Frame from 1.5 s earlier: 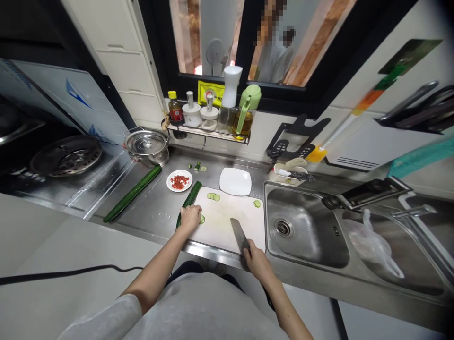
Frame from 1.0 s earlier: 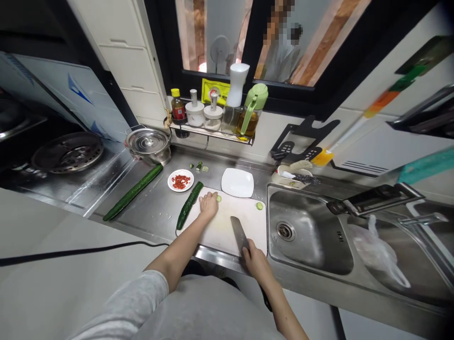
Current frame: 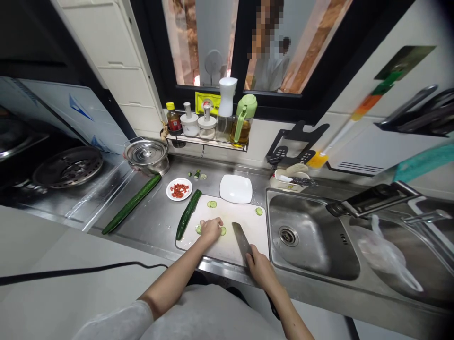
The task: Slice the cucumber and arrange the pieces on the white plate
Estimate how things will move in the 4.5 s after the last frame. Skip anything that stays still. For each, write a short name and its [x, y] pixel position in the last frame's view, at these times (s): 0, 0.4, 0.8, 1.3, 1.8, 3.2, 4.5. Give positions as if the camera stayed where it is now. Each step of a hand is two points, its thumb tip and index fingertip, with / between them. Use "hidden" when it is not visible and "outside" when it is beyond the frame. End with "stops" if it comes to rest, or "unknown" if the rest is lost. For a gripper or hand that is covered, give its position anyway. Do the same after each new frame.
kitchen knife with black handle: [243, 243] [238, 243] [233, 243] [230, 243] [229, 245] [236, 257] [236, 253]
round cucumber slice: [223, 230] [222, 231] [221, 230] [220, 231] [221, 230] [222, 231] [200, 229]
left hand: [218, 228]/[222, 226] [217, 227]/[220, 225] [216, 225]/[219, 223] [216, 226]/[218, 223] [217, 226]/[218, 223] [220, 229]/[221, 229] [198, 225]/[198, 225]
right hand: [249, 253]/[248, 248] [245, 254]/[242, 252] [240, 258]/[239, 256] [239, 258]/[236, 256] [240, 261]/[233, 253] [245, 271]/[241, 268] [246, 264]/[243, 263]

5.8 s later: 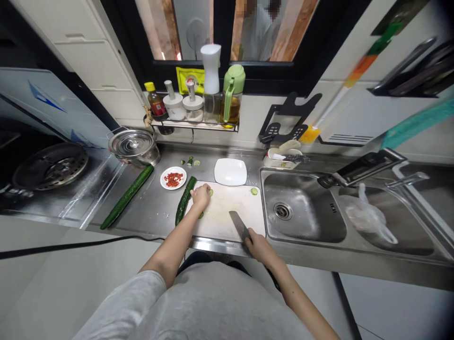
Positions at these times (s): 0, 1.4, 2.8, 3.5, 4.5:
kitchen knife with black handle: [240, 227] [227, 220] [231, 227] [242, 219] [240, 219]
round cucumber slice: [211, 192] [218, 212] [220, 210] [208, 211] [200, 215]
left hand: [207, 191]/[210, 190] [215, 207]/[216, 206] [218, 210]/[217, 208] [204, 209]/[206, 207] [204, 190]/[203, 186]
right hand: [248, 238]/[246, 237] [237, 233]/[234, 230] [241, 240]/[239, 236] [248, 231]/[247, 227] [247, 232]/[246, 228]

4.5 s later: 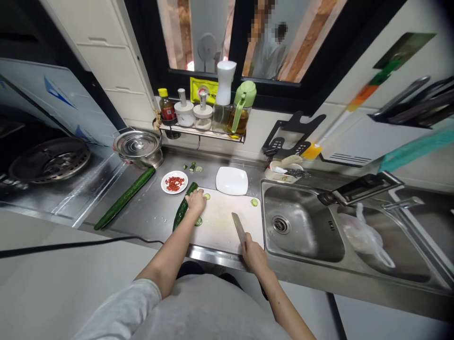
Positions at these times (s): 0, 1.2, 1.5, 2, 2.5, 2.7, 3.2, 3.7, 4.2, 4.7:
kitchen knife with black handle: [239, 230] [244, 229] [239, 229] [227, 230] [225, 228] [224, 228] [223, 228] [225, 233] [230, 239] [234, 242]
round cucumber slice: [207, 196] [216, 209] [217, 219] [216, 220] [216, 219] [217, 220] [217, 219] [216, 219] [218, 219] [199, 218]
left hand: [205, 196]/[204, 192] [214, 207]/[215, 206] [213, 214]/[216, 215] [212, 214]/[215, 214] [212, 215]/[215, 214] [212, 215]/[215, 215] [212, 215]/[215, 215] [211, 215]/[215, 215] [214, 218]/[216, 217] [197, 217]/[198, 215]
right hand: [246, 243]/[244, 239] [246, 244]/[244, 238] [242, 246]/[239, 241] [235, 247]/[231, 241] [235, 247]/[230, 239] [234, 249]/[229, 239] [233, 247]/[228, 239] [239, 255]/[232, 245] [239, 255]/[235, 249] [240, 252]/[237, 248]

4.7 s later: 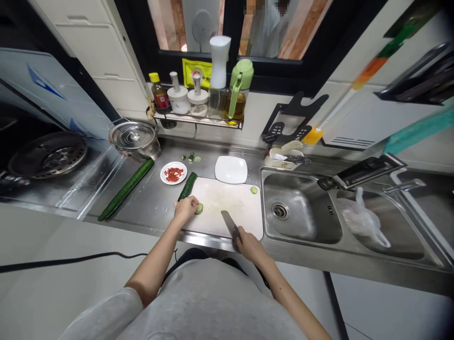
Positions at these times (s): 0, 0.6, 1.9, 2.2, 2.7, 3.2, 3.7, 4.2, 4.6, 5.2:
kitchen knife with black handle: [231, 227] [244, 219] [259, 207] stops
white square plate: [231, 169] [231, 169] [231, 169] [231, 169] [233, 169] [235, 182] [229, 209] [227, 212] stops
left hand: [197, 206]/[198, 204] [193, 206]/[195, 205] [210, 201]/[210, 201] [206, 204]/[207, 204] [200, 208]/[204, 209] [199, 207]/[202, 207] [199, 210]/[200, 205] [195, 209]/[197, 206] stops
right hand: [240, 238]/[237, 234] [247, 227]/[247, 220] [260, 214]/[262, 213] [256, 181]/[259, 176] [244, 171]/[245, 173] [250, 182]/[249, 186] [245, 206]/[245, 212] [245, 212]/[245, 213] [246, 214]/[247, 210] [245, 215]/[249, 205]

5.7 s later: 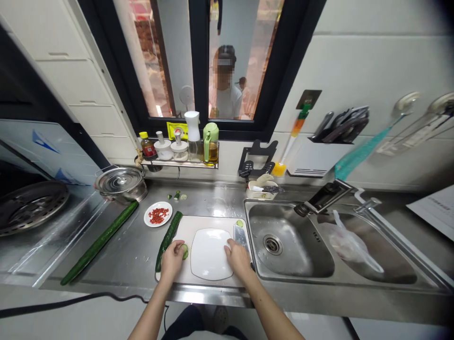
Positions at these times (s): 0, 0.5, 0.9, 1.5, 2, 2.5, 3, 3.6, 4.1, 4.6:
round cucumber slice: [184, 250] [208, 247] [207, 242] [207, 240] [208, 241] [210, 238] stops
left hand: [185, 246]/[185, 244] [209, 246]/[205, 240] [204, 236]/[204, 238] [208, 240]/[203, 234] [208, 239]/[203, 231] [212, 235]/[207, 230] stops
right hand: [227, 247]/[227, 244] [210, 245]/[208, 248] [211, 240]/[210, 242] [212, 243]/[210, 246] [211, 242]/[210, 245] [214, 240]/[213, 243] [213, 237]/[214, 240] stops

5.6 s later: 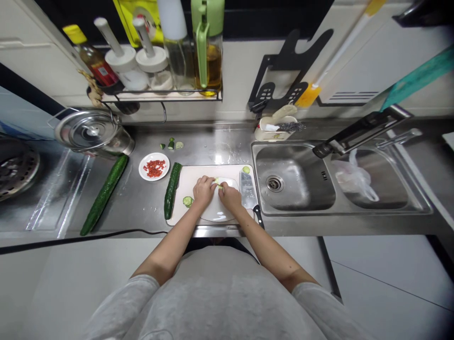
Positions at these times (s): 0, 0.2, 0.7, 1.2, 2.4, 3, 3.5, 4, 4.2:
left hand: [216, 183]/[215, 180] [214, 184]/[214, 180] [214, 186]/[214, 183] [214, 187]/[216, 183] [215, 188]/[216, 184] [185, 201]/[185, 195] [186, 202]/[187, 197] [186, 203]/[186, 201] [186, 203]/[186, 203]
right hand: [221, 189]/[222, 186] [224, 188]/[222, 184] [221, 190]/[219, 187] [221, 190]/[219, 185] [222, 193]/[220, 191] [238, 197]/[236, 192] [234, 200]/[232, 195] stops

